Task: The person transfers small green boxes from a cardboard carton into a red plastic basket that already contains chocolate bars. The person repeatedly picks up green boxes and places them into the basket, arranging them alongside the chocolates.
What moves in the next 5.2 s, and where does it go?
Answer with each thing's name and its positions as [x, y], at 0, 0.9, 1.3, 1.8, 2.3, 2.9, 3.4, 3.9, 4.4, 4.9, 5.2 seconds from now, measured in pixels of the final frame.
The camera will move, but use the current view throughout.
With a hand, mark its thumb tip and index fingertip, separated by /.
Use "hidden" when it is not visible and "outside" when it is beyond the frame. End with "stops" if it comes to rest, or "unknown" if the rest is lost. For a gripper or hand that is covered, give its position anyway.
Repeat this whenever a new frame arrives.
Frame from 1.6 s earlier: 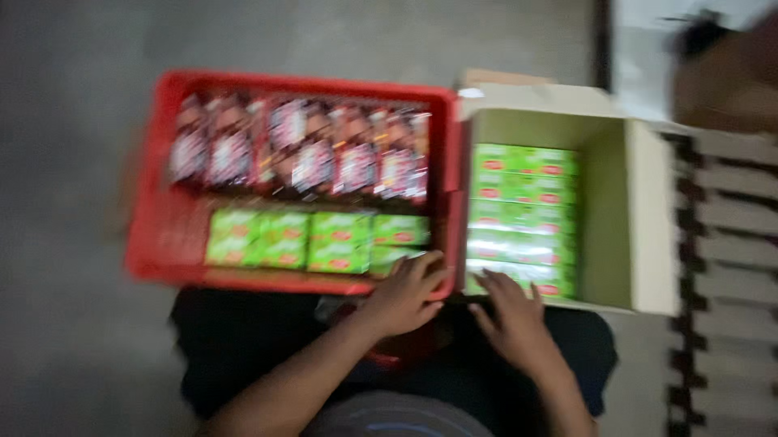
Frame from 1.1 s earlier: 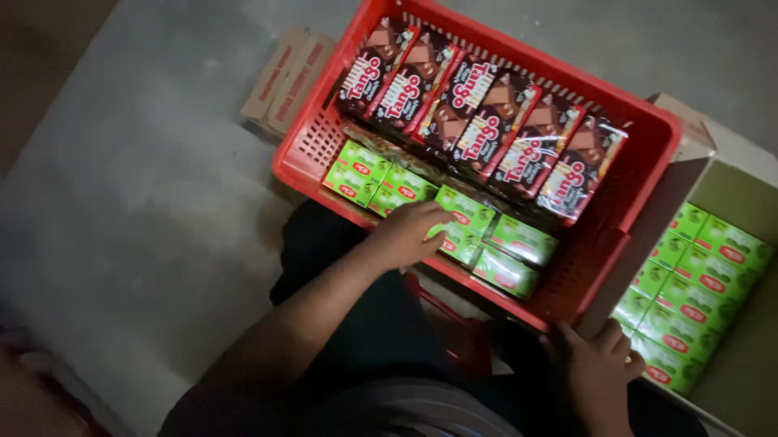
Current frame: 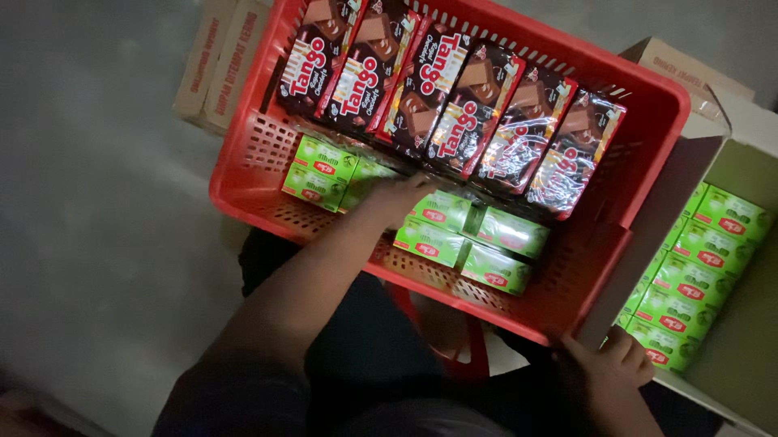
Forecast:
small green box: [439, 209] [529, 331] [687, 414] [649, 339] [620, 331] stops
small green box: [429, 244] [429, 244] [429, 244] [429, 244] [429, 244] [429, 244] [429, 244] [429, 244] [435, 241] [432, 234] [458, 232]
left hand: [390, 222]/[436, 193] [480, 369]/[505, 286] outside/[665, 347] [564, 364]/[616, 308] [562, 359]/[617, 307] [567, 364]/[622, 308] [580, 340]/[594, 312] [406, 245]/[414, 223] [399, 255]/[432, 220] [409, 237]/[438, 195] [437, 266]/[425, 192]
right hand: [549, 364]/[563, 337] [568, 382]/[620, 329] outside/[774, 435] [665, 388]/[681, 338] [635, 360]/[636, 326] [743, 380]/[741, 347] [659, 418]/[662, 408] [551, 367]/[555, 344] [548, 355]/[547, 328] [550, 350]/[551, 332] [553, 351]/[551, 332]

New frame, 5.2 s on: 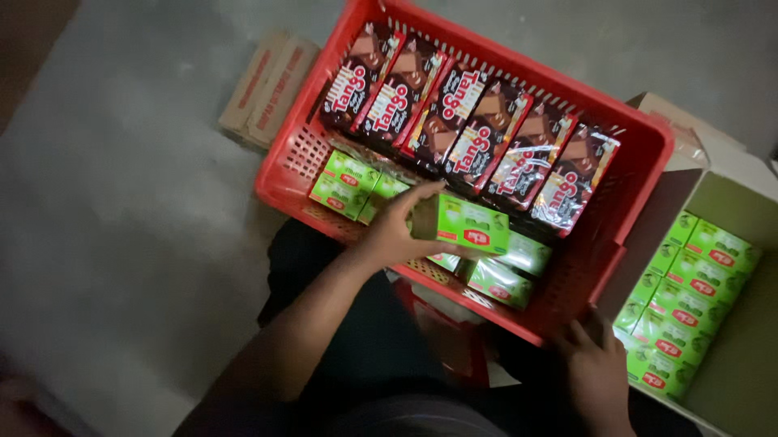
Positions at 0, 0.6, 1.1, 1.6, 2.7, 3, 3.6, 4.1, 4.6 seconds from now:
small green box: [469, 226] [587, 370] [739, 387] [668, 370] [685, 389] stops
left hand: [450, 253]/[443, 192] [561, 408]/[583, 334] [585, 375]/[601, 343] [579, 369]/[595, 337] [578, 369]/[595, 340] [582, 373]/[598, 341] [466, 259]/[472, 253] [490, 255]/[504, 238] [489, 265]/[511, 235]
right hand: [551, 357]/[549, 340] [591, 427]/[642, 360] outside [684, 406]/[686, 361] [661, 403]/[650, 352] [774, 433]/[769, 389] [562, 378]/[574, 342] [542, 362]/[535, 337] [536, 364]/[530, 338]

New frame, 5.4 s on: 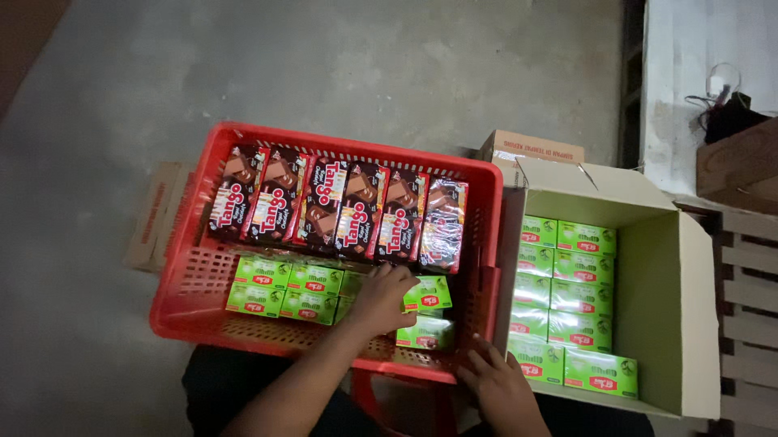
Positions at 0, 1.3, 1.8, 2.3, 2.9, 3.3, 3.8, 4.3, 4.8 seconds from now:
small green box: [423, 293] [582, 319] [525, 323] [529, 322] [537, 326] stops
small green box: [424, 333] [424, 333] [424, 333] [424, 333] [424, 333] [424, 333] [422, 335] [423, 321] [419, 312]
left hand: [414, 321]/[418, 288] [493, 417]/[506, 340] [496, 407]/[510, 337] [497, 404]/[511, 336] [495, 410]/[505, 340] [415, 323]/[416, 313] [411, 344]/[430, 323] [398, 339]/[425, 302] [409, 337]/[412, 303]
right hand: [464, 393]/[459, 378] [612, 374]/[626, 327] [555, 346]/[547, 316] [547, 345]/[541, 314] [588, 383]/[582, 365] [508, 404]/[503, 365] [482, 389]/[485, 370] stops

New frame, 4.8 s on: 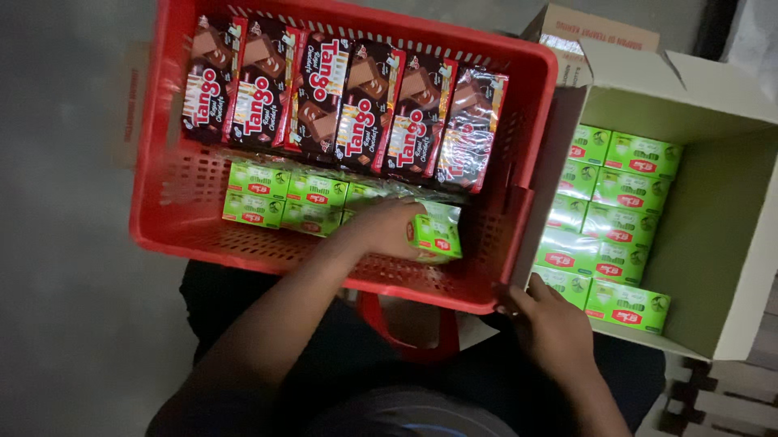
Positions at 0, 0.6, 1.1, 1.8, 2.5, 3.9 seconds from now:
small green box: [434, 235] [479, 305] [568, 363] [652, 271] [636, 270] [649, 267]
left hand: [420, 262]/[426, 224] [450, 365]/[466, 282] [534, 425]/[577, 325] [532, 339]/[543, 261] [529, 333]/[541, 258] [437, 302]/[445, 287]
right hand: [501, 318]/[501, 297] [544, 344]/[548, 301] [597, 427]/[612, 372] [670, 304]/[681, 273] [605, 316]/[645, 263] [550, 339]/[548, 315]

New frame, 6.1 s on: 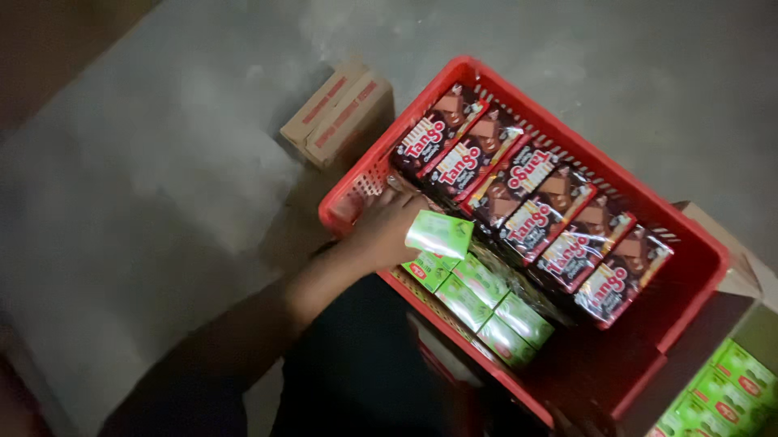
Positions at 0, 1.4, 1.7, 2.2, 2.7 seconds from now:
small green box: [438, 234] outside [684, 401] [689, 402] [693, 405]
left hand: [415, 260]/[424, 219] outside/[638, 436] outside/[639, 433] outside/[643, 436] outside
right hand: [552, 436]/[545, 410] outside outside/[713, 409] [669, 429]/[695, 401] outside/[731, 419]

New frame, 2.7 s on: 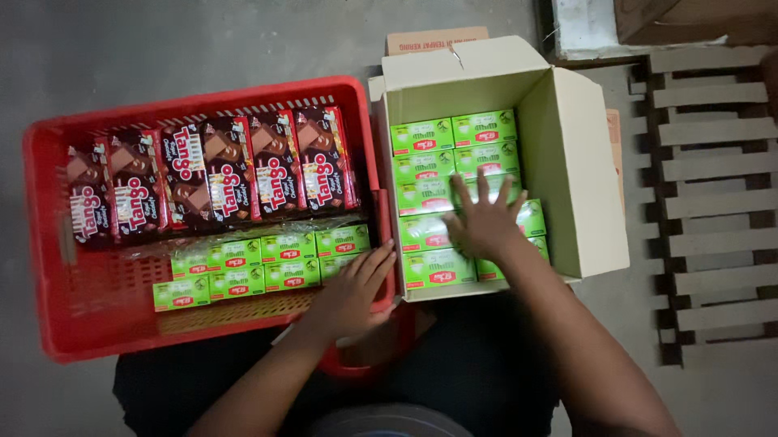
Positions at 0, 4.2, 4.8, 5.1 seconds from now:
small green box: [181, 294] [115, 312] [363, 344] [490, 264]
left hand: [391, 318]/[397, 260] [116, 317]/[116, 302] [342, 333]/[356, 306] [395, 322]/[400, 267]
right hand: [446, 221]/[455, 181] [395, 321]/[371, 286] [402, 368]/[373, 319] [500, 292]/[503, 248]

